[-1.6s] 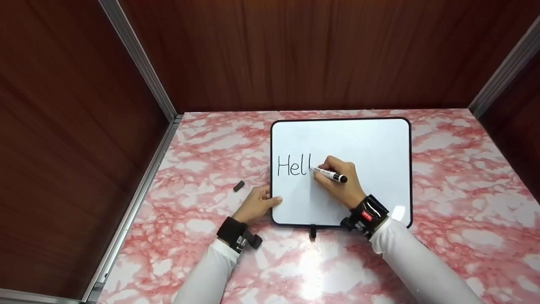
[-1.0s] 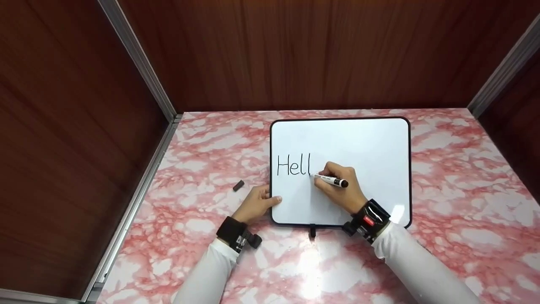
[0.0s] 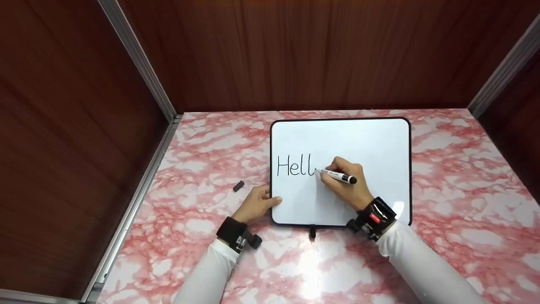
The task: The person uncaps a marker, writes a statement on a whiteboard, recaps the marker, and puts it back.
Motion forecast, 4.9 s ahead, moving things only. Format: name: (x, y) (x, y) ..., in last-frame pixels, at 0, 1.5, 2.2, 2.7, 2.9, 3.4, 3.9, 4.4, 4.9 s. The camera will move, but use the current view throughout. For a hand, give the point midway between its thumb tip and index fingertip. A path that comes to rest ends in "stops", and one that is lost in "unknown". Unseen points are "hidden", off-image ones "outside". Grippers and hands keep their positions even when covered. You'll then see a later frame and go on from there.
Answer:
white marker with black end: (337, 176) (341, 179) (345, 173) (338, 170) (336, 172) (342, 173) (357, 173) stops
right hand: (330, 172) (335, 177) (337, 169) (332, 166) (330, 168) (333, 168) (348, 167) stops

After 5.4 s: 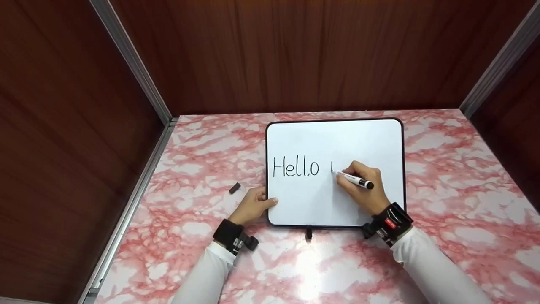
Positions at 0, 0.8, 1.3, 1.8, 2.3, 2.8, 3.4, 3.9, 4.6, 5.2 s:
white marker with black end: (354, 179) (357, 176) (359, 171) (360, 176) (362, 181) (363, 178) (365, 171) (370, 173) (368, 178) (373, 180)
right hand: (345, 175) (349, 172) (350, 166) (351, 171) (353, 177) (354, 173) (355, 166) (360, 167) (358, 172) (364, 175)

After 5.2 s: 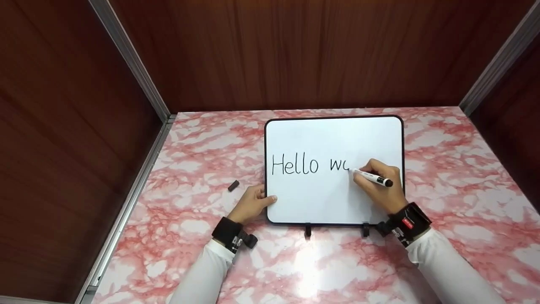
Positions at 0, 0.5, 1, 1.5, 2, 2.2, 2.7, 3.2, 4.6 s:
white marker with black end: (372, 177) (372, 171) (368, 170) (375, 168) (375, 168) (375, 170) (376, 176) (375, 178) (383, 169)
right hand: (364, 172) (363, 166) (359, 165) (366, 162) (367, 163) (367, 164) (368, 171) (367, 173) (375, 163)

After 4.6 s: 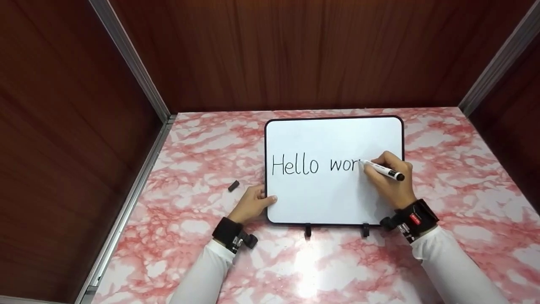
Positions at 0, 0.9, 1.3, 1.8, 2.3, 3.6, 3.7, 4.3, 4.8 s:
white marker with black end: (383, 170) (383, 164) (382, 170) (382, 177) (385, 178) (394, 171) (394, 172) (390, 171) (389, 176)
right hand: (375, 163) (374, 159) (374, 164) (374, 171) (377, 174) (387, 166) (387, 165) (383, 165) (380, 171)

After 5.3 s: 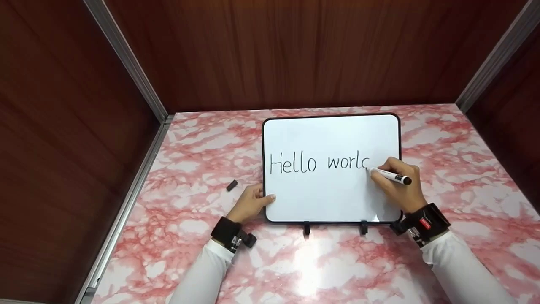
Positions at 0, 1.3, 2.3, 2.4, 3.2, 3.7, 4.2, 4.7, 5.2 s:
white marker with black end: (390, 175) (393, 162) (392, 169) (392, 169) (392, 175) (395, 174) (405, 165) stops
right hand: (382, 172) (385, 155) (384, 163) (384, 164) (384, 171) (386, 169) (396, 159) stops

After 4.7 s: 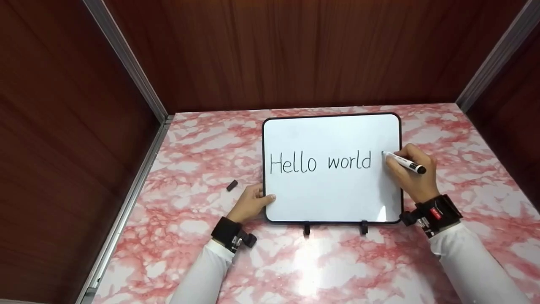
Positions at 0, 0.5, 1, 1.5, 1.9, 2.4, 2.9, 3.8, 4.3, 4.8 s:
white marker with black end: (404, 162) (403, 165) (403, 170) stops
right hand: (396, 156) (395, 158) (395, 164) (395, 166) (398, 167) (396, 169) (395, 169) stops

